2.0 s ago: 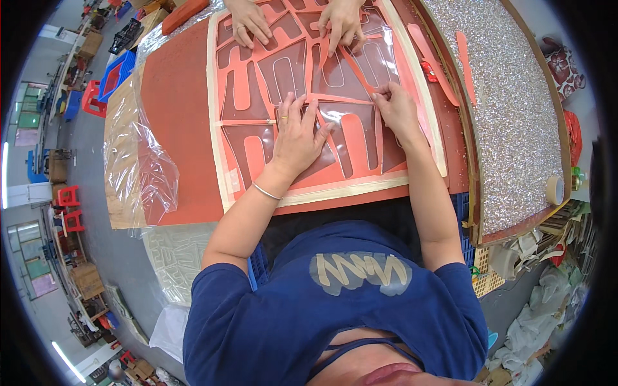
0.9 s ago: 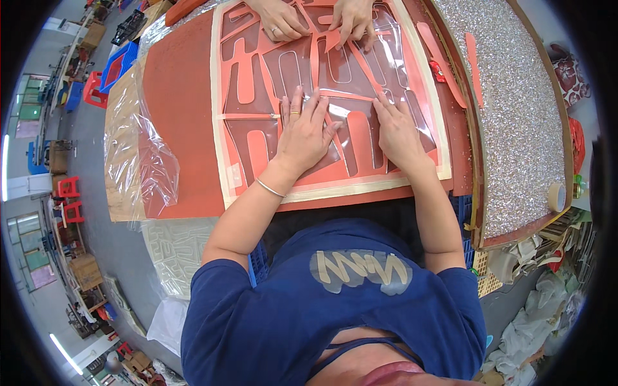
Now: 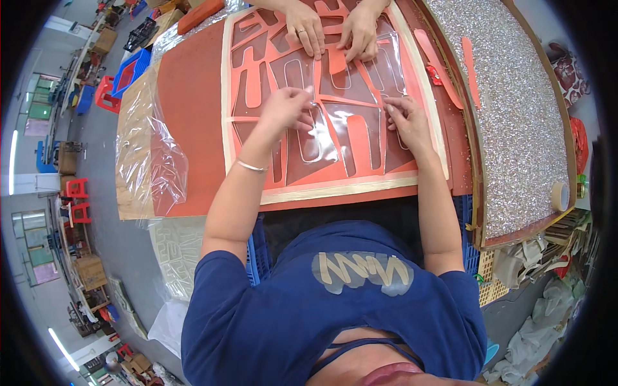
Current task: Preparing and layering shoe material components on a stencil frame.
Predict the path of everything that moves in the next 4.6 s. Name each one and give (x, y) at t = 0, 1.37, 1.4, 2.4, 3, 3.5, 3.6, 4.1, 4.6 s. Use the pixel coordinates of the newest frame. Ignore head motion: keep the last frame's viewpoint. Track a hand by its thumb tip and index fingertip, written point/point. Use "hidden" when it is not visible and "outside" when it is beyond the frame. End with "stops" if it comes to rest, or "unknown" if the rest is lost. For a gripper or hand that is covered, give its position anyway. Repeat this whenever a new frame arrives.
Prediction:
left hand: (309, 86)/(308, 97) (323, 107)/(320, 100) (325, 110)/(323, 102) (298, 128)/(286, 102) (233, 110)/(224, 118) (230, 114)/(226, 126) (231, 115)/(227, 126) (264, 136)/(247, 112) (290, 104)/(275, 83)
right hand: (389, 106)/(384, 101) (391, 108)/(389, 100) (391, 108)/(389, 100) (362, 138)/(356, 114) (299, 129)/(284, 111) (303, 127)/(287, 112) (304, 127)/(287, 112) (300, 128)/(287, 113) (296, 131)/(293, 118)

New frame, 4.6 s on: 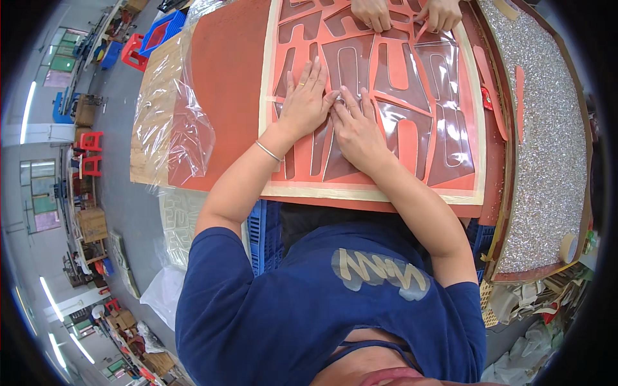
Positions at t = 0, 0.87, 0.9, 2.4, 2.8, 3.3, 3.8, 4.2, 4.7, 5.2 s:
long pink notched strip: (491, 92) (491, 92) (491, 92) (491, 92) (504, 83) (448, 114) (434, 101) (438, 105) (441, 106) (444, 106)
left hand: (336, 93)/(322, 67) (325, 87)/(329, 75) (325, 86)/(330, 74) (320, 123)/(329, 109) (291, 103)/(303, 86) (446, 104)/(439, 108) (426, 51)/(419, 56) (428, 51)/(419, 52) stops
right hand: (339, 124)/(338, 109) (337, 94)/(340, 87) (336, 92)/(340, 85) (459, 106)/(462, 83) (517, 130)/(521, 119) (462, 164)/(465, 143) (446, 133)/(440, 116) (449, 133)/(445, 117) (450, 132)/(446, 118) (455, 138)/(452, 129)

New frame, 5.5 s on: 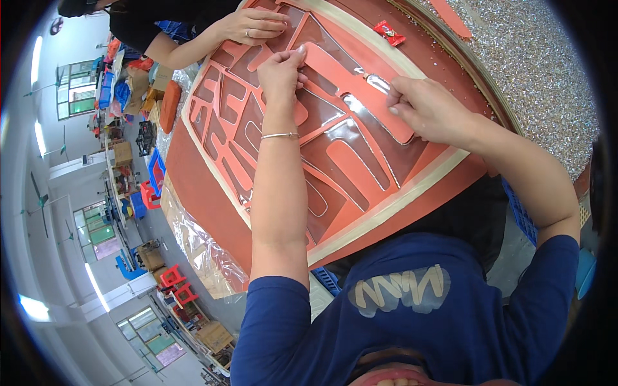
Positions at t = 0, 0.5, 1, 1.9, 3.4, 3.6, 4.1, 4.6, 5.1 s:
long pink notched strip: (357, 89) (358, 90) (357, 90) (340, 80) (350, 85) stops
left hand: (303, 48)/(301, 57) (304, 49)/(300, 56) (305, 47)/(301, 54) (302, 45)/(304, 54) (297, 162)/(290, 151) (298, 162)/(290, 152) (298, 154)/(289, 148) (297, 148)/(291, 148) (298, 144)/(296, 148)
right hand: (397, 105)/(399, 103) (403, 109)/(401, 109) (406, 117)/(407, 117) (355, 131)/(341, 82) (318, 145)/(306, 138) (319, 141)/(308, 136) (309, 141)/(302, 138) (306, 137)/(297, 134) (307, 137)/(301, 134)

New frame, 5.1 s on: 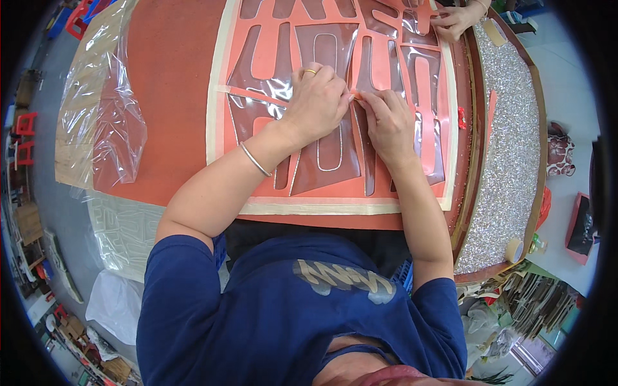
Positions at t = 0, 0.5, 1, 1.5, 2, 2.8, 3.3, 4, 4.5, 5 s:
left hand: (348, 96)/(341, 96) (345, 96)/(335, 96) (341, 102)/(346, 100) (335, 106)/(339, 101) (333, 100)/(336, 95) (263, 35)/(251, 19) (270, 47)/(244, 31) (269, 46)/(244, 27) (270, 45)/(245, 27) (286, 53)/(270, 24)
right hand: (364, 101)/(364, 94) (370, 113)/(360, 92) (370, 85)/(364, 63) (396, 132)/(402, 112) (353, 145)/(369, 104) (461, 105)/(470, 84) (270, 165)/(272, 111) (272, 96)/(294, 51) (366, 43)/(361, 38) (416, 96)/(435, 83)

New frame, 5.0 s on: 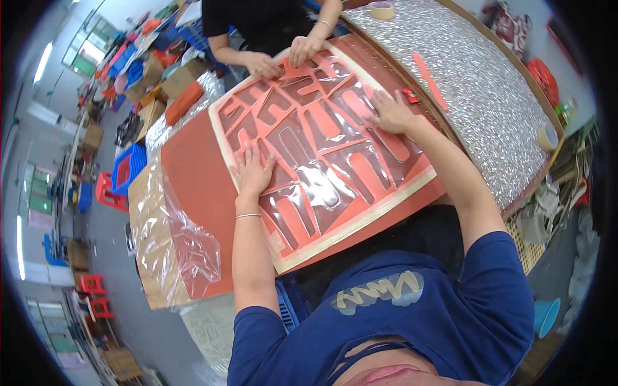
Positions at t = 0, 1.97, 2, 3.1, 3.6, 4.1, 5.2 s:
pink stencil sheet with taped border: (317, 152) (317, 152) (317, 152) (320, 156) (330, 144) (342, 133) (310, 160)
long pink notched strip: (430, 82) (450, 69) (446, 67) (394, 100) stops
left hand: (273, 156)/(254, 144) (259, 249)/(255, 244) (259, 249)/(254, 244) (264, 236)/(267, 229) (235, 223)/(244, 204) (236, 178)/(218, 160) (224, 231)/(240, 232)
right hand: (368, 117)/(375, 95) (455, 87)/(451, 73) (455, 88)/(452, 72) (526, 216)/(528, 210) (491, 169)/(502, 154) (504, 140)/(517, 140) (541, 110)/(548, 125)

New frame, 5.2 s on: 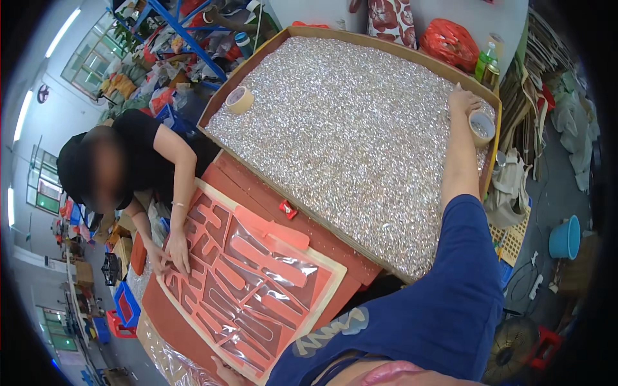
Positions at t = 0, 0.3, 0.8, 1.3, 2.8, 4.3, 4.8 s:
pink stencil sheet with taped border: (246, 285) (247, 286) (249, 286) (249, 286) (244, 286) (226, 295) (236, 229)
left hand: (214, 358)/(226, 353) (213, 358)/(226, 353) (210, 357)/(223, 359) (208, 356)/(222, 357) (212, 349)/(221, 345) (177, 373)/(166, 351) (256, 299)/(256, 270)
right hand: (461, 85)/(476, 94) (385, 84)/(388, 86) (362, 164)/(355, 144) (327, 91)/(332, 81) (410, 206)/(401, 186) (385, 187)/(377, 166) (345, 315)/(343, 289)

